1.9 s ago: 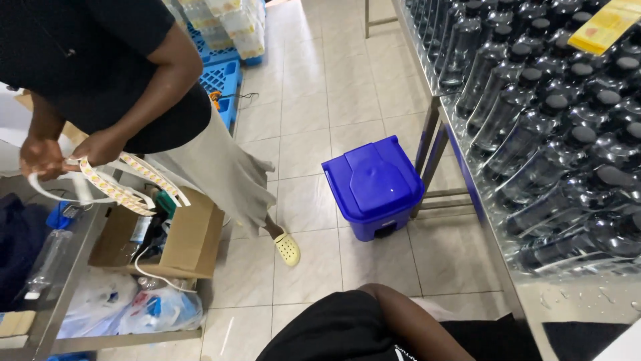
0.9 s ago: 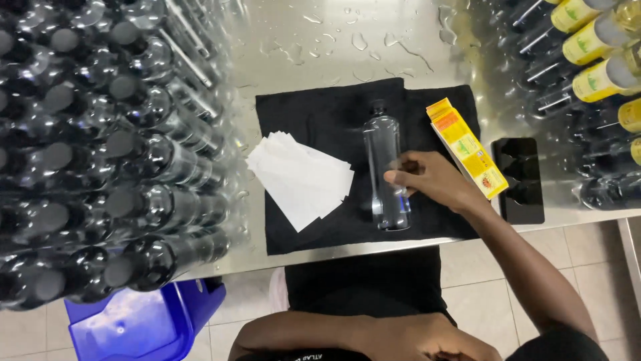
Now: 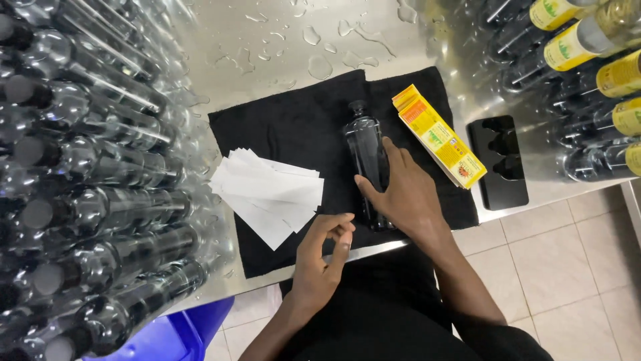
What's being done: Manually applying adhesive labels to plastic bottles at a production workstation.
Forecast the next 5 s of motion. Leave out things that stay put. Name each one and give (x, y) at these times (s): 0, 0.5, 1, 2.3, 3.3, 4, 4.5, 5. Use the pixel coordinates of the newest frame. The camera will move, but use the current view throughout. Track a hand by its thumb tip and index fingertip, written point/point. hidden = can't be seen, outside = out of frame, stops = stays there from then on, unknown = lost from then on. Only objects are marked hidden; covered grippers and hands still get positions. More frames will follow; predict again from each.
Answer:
yellow adhesive label: (441, 140) (441, 140) (441, 137) (445, 205) (392, 229) (424, 207) (444, 202) (396, 202)
white label backing strip: hidden hidden hidden (446, 206) (401, 246) (405, 240) (448, 208) (364, 222)
left hand: (348, 235)/(353, 216) (361, 220)/(353, 190) (368, 221)/(357, 189) (405, 209)/(403, 192) (363, 195)/(343, 177) (384, 235)/(376, 227) (443, 286)/(434, 238) (320, 206)/(339, 200)
right hand: (357, 178)/(386, 137) (359, 182)/(381, 147) (436, 160)/(442, 151) (419, 212)/(430, 197) (430, 293)/(416, 285) (465, 210)/(465, 200) (426, 248)/(429, 242) (426, 240)/(426, 224)

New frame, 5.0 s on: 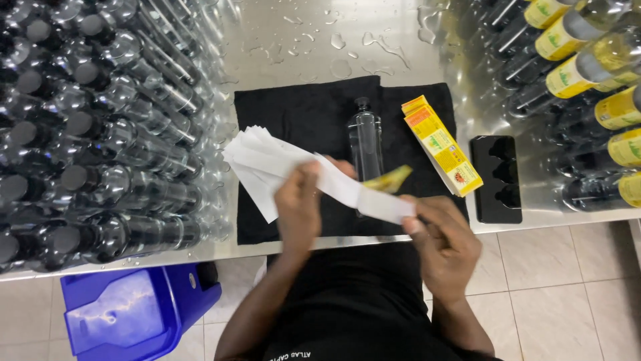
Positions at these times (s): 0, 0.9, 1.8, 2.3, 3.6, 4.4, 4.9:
yellow adhesive label: (386, 182) (368, 181) (376, 179) (372, 160) (375, 155) stops
white label backing strip: (353, 193) (277, 163) hidden hidden hidden hidden hidden
left hand: (315, 166)/(334, 170) (334, 168)/(344, 159) (349, 175)/(349, 171) (350, 160)/(344, 148) (349, 151)/(343, 141) stops
right hand: (408, 219)/(410, 205) (399, 222)/(388, 222) (401, 182)/(402, 184) (395, 148)/(390, 147) (401, 149)/(402, 159) stops

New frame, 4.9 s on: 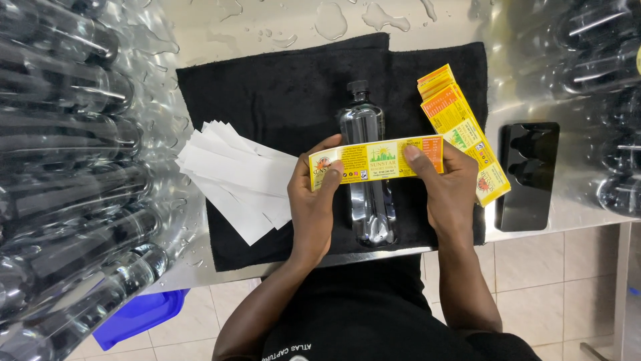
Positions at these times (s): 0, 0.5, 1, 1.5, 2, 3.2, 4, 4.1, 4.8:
clear plastic bottle with black cap: (368, 165) (368, 165) (368, 165) (386, 216) (407, 209) (359, 244) (391, 262) (388, 259) (375, 242)
yellow adhesive label: (376, 161) (376, 159) (377, 156) (382, 211) (410, 233) (387, 271) (398, 276) (393, 280) (379, 262)
left hand: (343, 167)/(335, 146) (343, 166)/(335, 147) (351, 163)/(340, 146) (367, 229)/(353, 194) (372, 295)/(359, 267) (397, 354)/(365, 203) (423, 327)/(396, 188) (427, 333)/(415, 222) (416, 297)/(391, 194)
right hand: (413, 151)/(411, 154) (412, 149)/(411, 151) (396, 147)/(400, 152) (389, 275)/(366, 200) (374, 237)/(395, 207) (362, 263)/(385, 235) (421, 318)/(374, 286) (402, 315)/(372, 273) (374, 299)/(383, 253)

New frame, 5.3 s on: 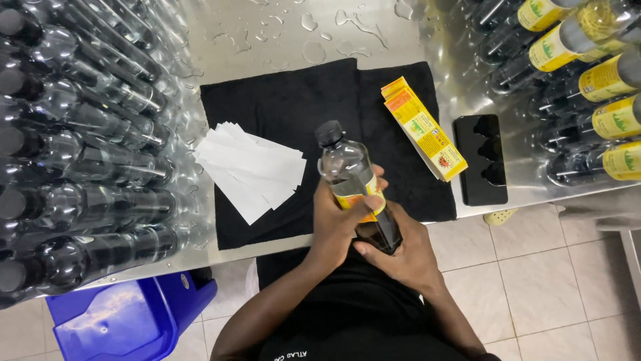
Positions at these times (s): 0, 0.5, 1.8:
clear plastic bottle with black cap: (357, 191) (359, 192) (583, 102)
yellow adhesive label: (361, 201) (363, 203) (566, 109)
left hand: (385, 203)/(362, 163) (398, 224)/(367, 174) (477, 219)/(485, 193)
right hand: (353, 244)/(371, 208) (355, 243)/(380, 201) (526, 113)/(584, 109)

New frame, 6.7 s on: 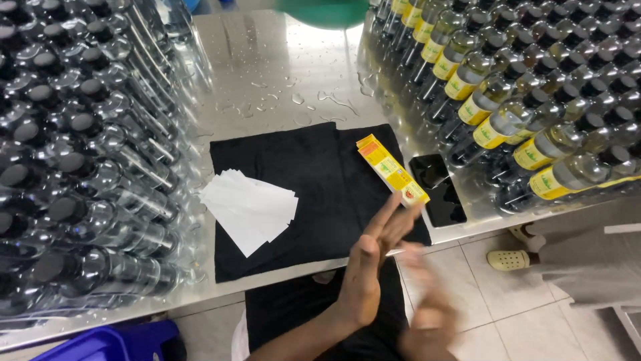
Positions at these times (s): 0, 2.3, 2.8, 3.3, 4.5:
clear plastic bottle with black cap: hidden outside outside (301, 131) (320, 172)
right hand: (429, 256)/(481, 317) (171, 18)/outside (176, 6)/outside (296, 129)/(294, 126) (315, 195)/(339, 161)

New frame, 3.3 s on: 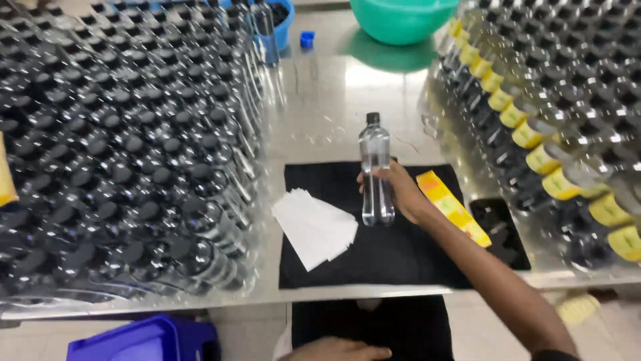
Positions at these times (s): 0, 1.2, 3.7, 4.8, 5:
clear plastic bottle with black cap: (376, 170) (386, 209) (402, 202) (402, 212) (402, 212)
left hand: outside/(392, 352) (379, 280)/(389, 282) (393, 235)/(380, 197) (401, 242)/(387, 217) (400, 244)/(388, 219)
right hand: (369, 167)/(364, 162) (378, 229)/(401, 198) (402, 274)/(402, 240) (392, 273)/(416, 233) (391, 275)/(419, 235)

